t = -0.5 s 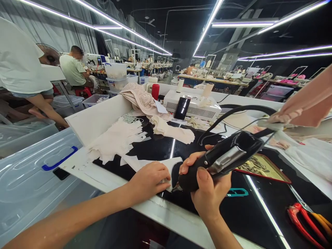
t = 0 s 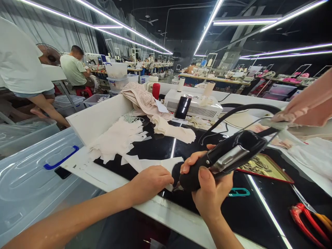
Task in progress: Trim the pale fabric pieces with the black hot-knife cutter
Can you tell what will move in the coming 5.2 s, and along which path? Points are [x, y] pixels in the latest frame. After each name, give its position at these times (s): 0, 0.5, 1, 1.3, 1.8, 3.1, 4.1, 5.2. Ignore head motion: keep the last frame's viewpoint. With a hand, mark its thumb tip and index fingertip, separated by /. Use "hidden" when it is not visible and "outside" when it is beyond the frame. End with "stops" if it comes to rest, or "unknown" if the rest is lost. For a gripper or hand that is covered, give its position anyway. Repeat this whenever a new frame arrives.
black hot-knife cutter: [223, 158] [223, 159] [222, 158] [228, 157] [221, 156] [246, 149] [220, 138] [221, 137]
pale fabric piece: [158, 165] [157, 166] [156, 167] [156, 166] [156, 166] [151, 178] [151, 190] [150, 191]
left hand: [168, 181]/[172, 187] [168, 194]/[172, 188] [169, 195]/[171, 189] [168, 194]/[171, 188] [169, 194]/[172, 188] [162, 212]/[166, 203] [171, 177]/[174, 172] [169, 177]/[172, 169]
right hand: [199, 164]/[210, 150] [200, 163]/[209, 148] [199, 162]/[209, 149] [202, 161]/[212, 147] [197, 160]/[208, 147] [216, 151]/[227, 142] [200, 140]/[209, 138] [200, 140]/[208, 141]

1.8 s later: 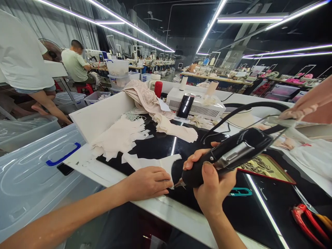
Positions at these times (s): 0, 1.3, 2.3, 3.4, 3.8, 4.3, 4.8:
black hot-knife cutter: [226, 156] [252, 149] [224, 137] stops
pale fabric piece: [158, 165] [153, 175] [153, 188] stops
left hand: [170, 192]/[174, 186] [164, 210]/[168, 200] [173, 175]/[176, 170] [171, 175]/[174, 167] [171, 175]/[174, 167] [171, 171]/[179, 170] [170, 172]/[178, 171]
right hand: [201, 159]/[213, 146] [221, 150]/[231, 141] [204, 139]/[213, 137] [204, 138]/[211, 140] stops

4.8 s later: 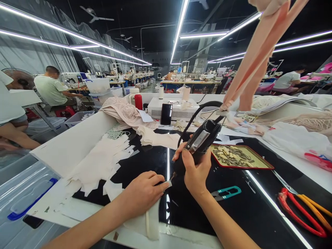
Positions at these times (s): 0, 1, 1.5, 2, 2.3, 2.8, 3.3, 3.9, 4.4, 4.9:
black hot-knife cutter: [199, 143] [204, 151] [204, 153] [204, 153] [204, 151] [192, 148] [200, 150] [196, 153] [200, 153] [202, 157]
left hand: [161, 190]/[169, 186] [157, 193]/[163, 191] [153, 190]/[163, 186] [157, 197]/[165, 195] [156, 197]/[165, 196] [158, 196]/[166, 195] [156, 195]/[165, 196] [157, 198]/[164, 198] [155, 197]/[164, 197] [144, 198]/[156, 196]
right hand: [181, 148]/[189, 149] [183, 157]/[193, 155] [185, 157]/[194, 153] [185, 157]/[193, 151] [185, 154]/[193, 147] [175, 153]/[182, 149] [182, 154]/[190, 148] [178, 159]/[184, 155] [183, 157]/[191, 147] [181, 162]/[189, 157]

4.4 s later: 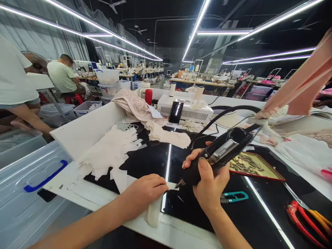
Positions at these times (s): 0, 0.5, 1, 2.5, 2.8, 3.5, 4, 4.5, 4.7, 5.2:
black hot-knife cutter: [216, 153] [219, 158] [222, 162] [228, 173] [228, 168] [209, 155] [201, 152] [198, 150] [198, 152] [205, 156]
pale fabric piece: [149, 208] [150, 206] [147, 206] [145, 183] [146, 183] [147, 181] [147, 180] [146, 181] [146, 183] [148, 185]
left hand: [161, 190]/[169, 191] [150, 189]/[162, 189] [147, 190]/[158, 192] [166, 235]/[168, 198] [167, 239]/[169, 199] [168, 241]/[170, 201] [168, 241]/[169, 203] [168, 243]/[170, 205] outside/[170, 209] [164, 245]/[165, 206]
right hand: [198, 155]/[207, 146] [195, 159]/[204, 156] [193, 166]/[206, 161] [194, 176]/[211, 165] [198, 170]/[211, 158] [186, 159]/[197, 151] [182, 156]/[192, 149] [178, 154]/[188, 145] [179, 155]/[189, 147] [182, 161]/[193, 150]

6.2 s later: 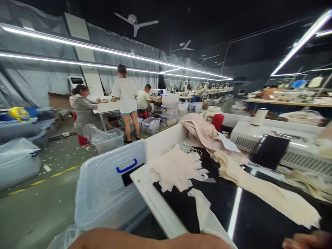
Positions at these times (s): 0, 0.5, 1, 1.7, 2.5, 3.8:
pale fabric piece: hidden hidden outside outside outside [238, 248]

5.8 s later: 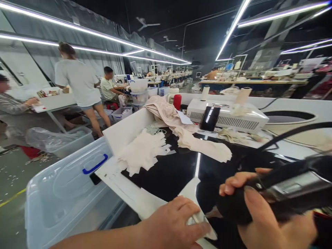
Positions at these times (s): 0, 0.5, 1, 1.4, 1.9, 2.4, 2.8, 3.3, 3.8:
black hot-knife cutter: hidden [282, 191] [290, 189] [290, 184] [271, 174] [265, 174] [266, 174] [269, 175] [257, 167]
pale fabric piece: [188, 198] [190, 210] [190, 211] [190, 209] [191, 209] [192, 215] [180, 221] stops
left hand: outside/[207, 224] [197, 226]/[194, 208] [191, 227]/[197, 211] [190, 229]/[198, 213] [190, 229]/[198, 213] [194, 228]/[194, 210] [191, 198]/[196, 201] [183, 199]/[192, 202] [182, 204]/[191, 203]

